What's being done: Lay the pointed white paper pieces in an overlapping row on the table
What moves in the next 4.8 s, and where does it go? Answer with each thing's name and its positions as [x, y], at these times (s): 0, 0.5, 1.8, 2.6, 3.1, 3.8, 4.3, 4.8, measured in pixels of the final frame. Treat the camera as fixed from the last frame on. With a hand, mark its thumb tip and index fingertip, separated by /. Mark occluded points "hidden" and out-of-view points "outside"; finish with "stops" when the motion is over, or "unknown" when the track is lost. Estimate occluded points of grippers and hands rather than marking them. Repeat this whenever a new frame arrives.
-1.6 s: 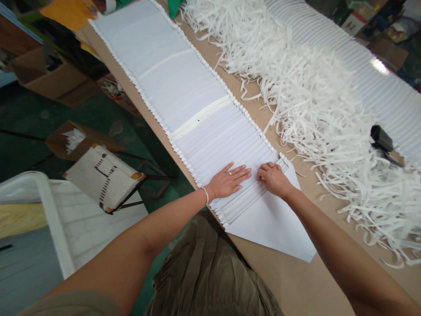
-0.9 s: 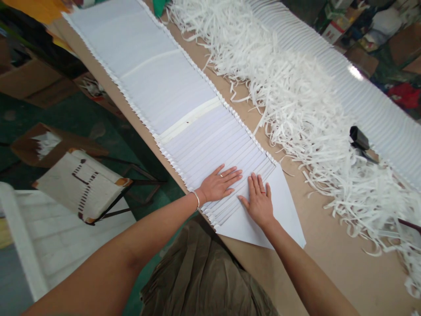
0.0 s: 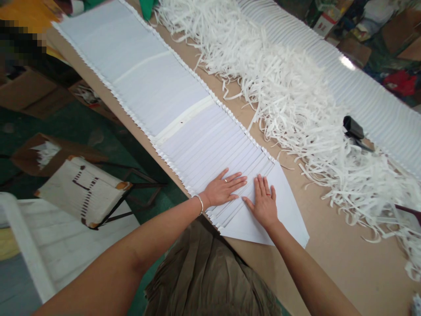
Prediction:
fanned batch of pointed white paper pieces: [258, 201] [260, 201] [270, 215] [269, 209] [267, 210] [259, 209] [258, 205] [256, 204]
left hand: [238, 197]/[247, 184] [239, 197]/[249, 186] [254, 211]/[264, 200] [244, 194]/[251, 180] [244, 194]/[251, 180] [230, 201]/[241, 189] [218, 197]/[226, 181] [213, 200]/[224, 186]
right hand: [245, 197]/[256, 179] [246, 198]/[257, 180] [260, 219]/[276, 200] [249, 189]/[257, 173] [249, 190]/[258, 173] unknown

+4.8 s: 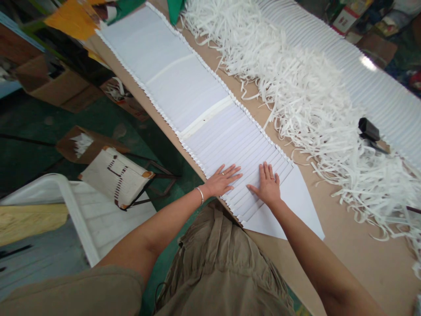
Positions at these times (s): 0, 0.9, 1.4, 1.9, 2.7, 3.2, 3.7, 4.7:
fanned batch of pointed white paper pieces: [270, 193] [268, 194] [267, 193] [270, 193] [271, 194] [271, 194] [274, 197] [282, 199]
left hand: [233, 188]/[243, 176] [219, 187]/[225, 173] [219, 186]/[225, 173] [219, 185]/[225, 173] [214, 182]/[222, 172] [207, 170]/[208, 156] [238, 188]/[244, 173] [258, 201]/[267, 192]
right hand: [250, 184]/[262, 165] [237, 180]/[251, 163] unknown

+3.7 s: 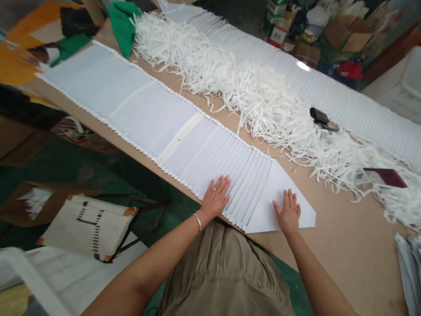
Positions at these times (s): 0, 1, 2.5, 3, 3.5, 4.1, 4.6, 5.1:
fanned batch of pointed white paper pieces: [263, 193] [269, 193] [267, 185] stops
stack of pointed white paper pieces: [410, 268] [410, 268] outside outside outside outside outside outside
left hand: [228, 195]/[230, 180] [250, 202]/[256, 190] [383, 258]/[372, 239] unknown
right hand: [277, 203]/[287, 192] [257, 201]/[264, 184] outside outside outside outside outside unknown

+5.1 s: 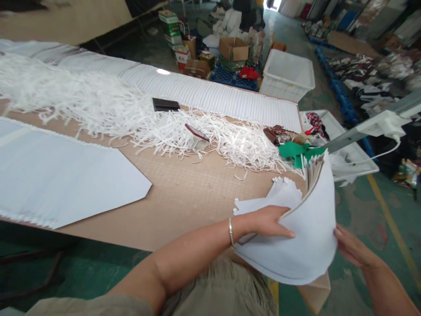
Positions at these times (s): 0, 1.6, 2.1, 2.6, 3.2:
stack of pointed white paper pieces: [303, 233] [156, 256] [163, 259] [168, 252] [162, 249]
left hand: [294, 239]/[297, 223] [131, 244]/[134, 217] [137, 254]/[138, 231] [133, 255]/[135, 238] [136, 252]/[139, 231]

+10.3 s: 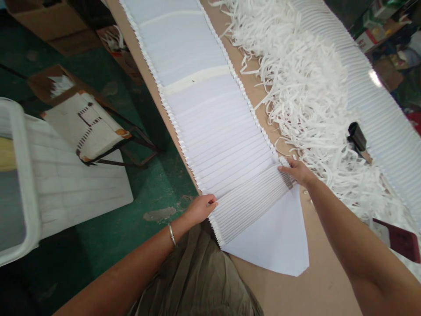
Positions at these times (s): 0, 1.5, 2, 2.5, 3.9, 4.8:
stack of pointed white paper pieces: [263, 215] [282, 238] [282, 238] [282, 238] [272, 228] [273, 227]

